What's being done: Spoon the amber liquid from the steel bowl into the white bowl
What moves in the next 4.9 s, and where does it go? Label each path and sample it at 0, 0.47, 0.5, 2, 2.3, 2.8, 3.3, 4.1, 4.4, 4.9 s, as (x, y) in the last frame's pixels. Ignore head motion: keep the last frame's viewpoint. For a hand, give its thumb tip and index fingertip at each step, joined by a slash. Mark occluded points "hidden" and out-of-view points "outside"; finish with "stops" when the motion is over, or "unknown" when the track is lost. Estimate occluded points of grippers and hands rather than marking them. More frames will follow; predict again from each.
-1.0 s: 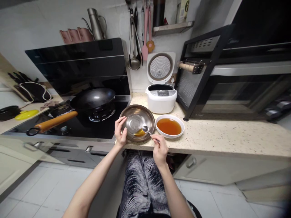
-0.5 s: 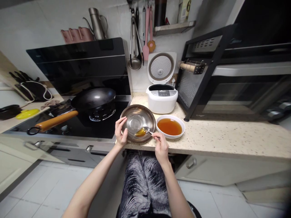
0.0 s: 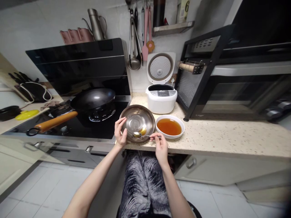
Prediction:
metal spoon: (146, 136) (147, 135) (147, 134) (166, 130) (166, 130) (156, 134) (151, 134) (146, 136) (147, 135) (154, 133)
right hand: (155, 135)/(152, 137) (156, 136)/(153, 136) (157, 136)/(153, 136) (168, 140)/(162, 136) (167, 140)/(162, 136) (162, 140)/(157, 140) (154, 139)/(149, 138) (156, 136)/(153, 137) (157, 136)/(153, 137) (164, 136)/(161, 136)

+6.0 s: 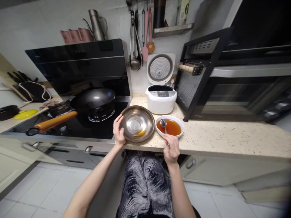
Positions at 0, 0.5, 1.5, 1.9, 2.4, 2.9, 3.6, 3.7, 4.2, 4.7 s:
metal spoon: (165, 130) (167, 130) (151, 137) (150, 136) (150, 137) (149, 137) (149, 136) (150, 135) (150, 134) (147, 136)
right hand: (167, 141)/(161, 137) (167, 140)/(162, 137) (155, 139)/(151, 138) (155, 138)/(151, 138) (155, 140)/(152, 140) (156, 140)/(152, 141) (157, 141)/(153, 143) (156, 139)/(153, 141) (158, 135)/(154, 136) (158, 135)/(155, 138)

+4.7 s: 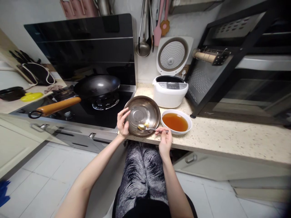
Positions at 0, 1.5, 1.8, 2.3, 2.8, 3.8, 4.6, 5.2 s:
metal spoon: (152, 129) (178, 124) (178, 125) (175, 125) (175, 121) (158, 126) (157, 126) (151, 130)
right hand: (164, 129)/(160, 131) (190, 132)/(184, 132) (183, 135)/(178, 133) (174, 137)/(170, 134) (172, 134)/(167, 133) (164, 131)/(160, 132) (165, 128)/(161, 130) (163, 131)/(160, 133)

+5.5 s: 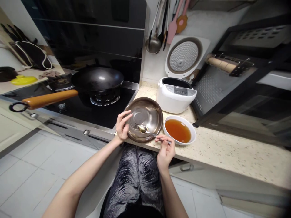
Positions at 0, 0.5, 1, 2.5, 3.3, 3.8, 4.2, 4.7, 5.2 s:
metal spoon: (154, 134) (156, 134) (172, 131) (157, 135) (152, 135) (154, 132) (177, 133) (183, 136) (184, 136)
right hand: (166, 139)/(162, 141) (167, 139)/(163, 140) (188, 139)/(182, 139) (165, 142)/(159, 142) (164, 134)/(159, 134) (168, 136)/(162, 135) (194, 142)/(188, 139) (188, 148)/(184, 142) (191, 148)/(187, 144)

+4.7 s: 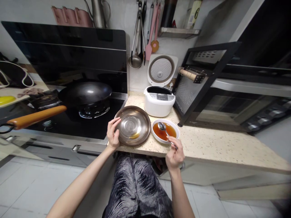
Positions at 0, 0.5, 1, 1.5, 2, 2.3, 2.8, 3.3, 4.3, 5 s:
metal spoon: (167, 135) (169, 135) (147, 138) (147, 135) (140, 139) (143, 136) (164, 134) (166, 136) (151, 137) (147, 136)
right hand: (172, 145)/(169, 140) (175, 145)/(172, 141) (154, 143)/(149, 141) (155, 136)/(151, 136) (151, 138)/(147, 139) (155, 138)/(151, 138) (175, 140)/(171, 139) (174, 145)/(170, 141) (161, 145)/(156, 143) (152, 138)/(148, 138)

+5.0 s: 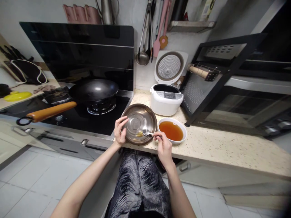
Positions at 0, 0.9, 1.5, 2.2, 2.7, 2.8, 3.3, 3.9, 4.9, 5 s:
steel bowl: (139, 124) (138, 124) (136, 122) (135, 122) (135, 122) (135, 122) (126, 116) (117, 121) (140, 126) (149, 128)
metal spoon: (153, 134) (166, 132) (182, 135) (182, 132) (178, 131) (177, 131) (177, 130) (177, 130) hidden hidden
white bowl: (172, 131) (172, 131) (172, 131) (172, 131) (172, 131) (172, 131) (171, 130) (159, 128) hidden hidden
left hand: (125, 129)/(128, 120) (123, 126)/(125, 116) (121, 123)/(121, 114) (121, 122)/(120, 113) (122, 123)/(116, 111) (122, 124)/(114, 110) (114, 120)/(105, 107) (101, 127)/(92, 112) (120, 129)/(114, 106) (129, 130)/(123, 106)
right hand: (158, 136)/(154, 136) (180, 139)/(176, 137) (187, 144)/(182, 138) (190, 132)/(189, 133) (187, 131)/(187, 130) (186, 132)/(184, 130) (180, 132)/(178, 129) (168, 127)/(167, 127) unknown

